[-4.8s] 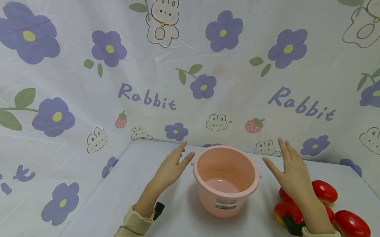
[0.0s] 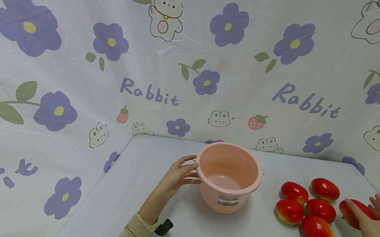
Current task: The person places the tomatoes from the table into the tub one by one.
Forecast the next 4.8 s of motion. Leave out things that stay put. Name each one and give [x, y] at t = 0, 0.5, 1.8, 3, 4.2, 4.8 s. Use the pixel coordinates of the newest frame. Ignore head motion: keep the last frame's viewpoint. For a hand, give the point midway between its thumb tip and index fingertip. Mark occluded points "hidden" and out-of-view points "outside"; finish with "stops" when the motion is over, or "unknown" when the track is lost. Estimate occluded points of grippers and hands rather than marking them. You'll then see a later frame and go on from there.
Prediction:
red tomato: [356, 213] [344, 192] [282, 145] [252, 130] [224, 131] [225, 180]
right hand: [352, 193] [340, 171] [279, 126] [247, 113] [219, 114] [217, 115]

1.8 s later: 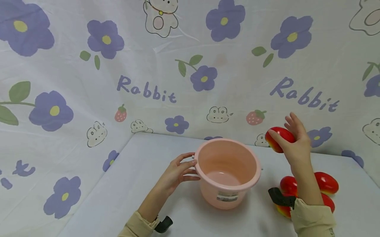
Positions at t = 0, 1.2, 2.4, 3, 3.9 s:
red tomato: [280, 140] [249, 125] [221, 127] [223, 175] [223, 175]
right hand: [277, 121] [245, 108] [217, 110] [215, 111] [234, 111]

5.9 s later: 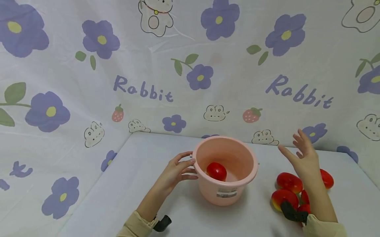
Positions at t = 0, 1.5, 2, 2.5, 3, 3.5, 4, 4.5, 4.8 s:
red tomato: [305, 197] [305, 197] [305, 197] [313, 197] [315, 194] [313, 183] [304, 168] [288, 150] [279, 140]
right hand: [284, 135] [315, 171] [316, 178] [316, 177] [319, 172] [316, 162] [305, 150] [290, 134] [282, 125]

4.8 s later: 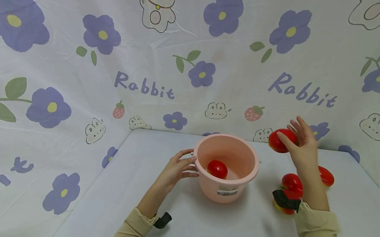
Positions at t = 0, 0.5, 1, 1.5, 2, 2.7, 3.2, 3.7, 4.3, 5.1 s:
red tomato: [283, 140] [272, 131] [256, 123] [240, 121] [226, 125] [223, 169] stops
right hand: [284, 124] [272, 115] [255, 108] [238, 106] [223, 110] [213, 111] [219, 110] [234, 112] [258, 114] [294, 124]

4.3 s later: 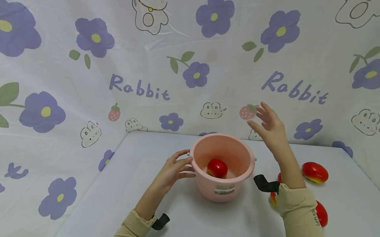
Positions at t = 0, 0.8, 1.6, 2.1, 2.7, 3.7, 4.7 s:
red tomato: [315, 172] [315, 172] [315, 172] [315, 172] [312, 171] [309, 168] [298, 143]
right hand: [252, 113] [287, 122] [314, 141] [315, 153] [311, 162] [310, 157] [301, 136]

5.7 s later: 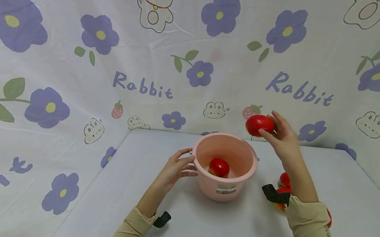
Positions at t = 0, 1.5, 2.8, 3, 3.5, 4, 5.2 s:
red tomato: [260, 126] [211, 138] [224, 168] stops
right hand: [263, 120] [216, 130] [225, 135] [233, 135] [253, 138] [276, 146] [311, 177]

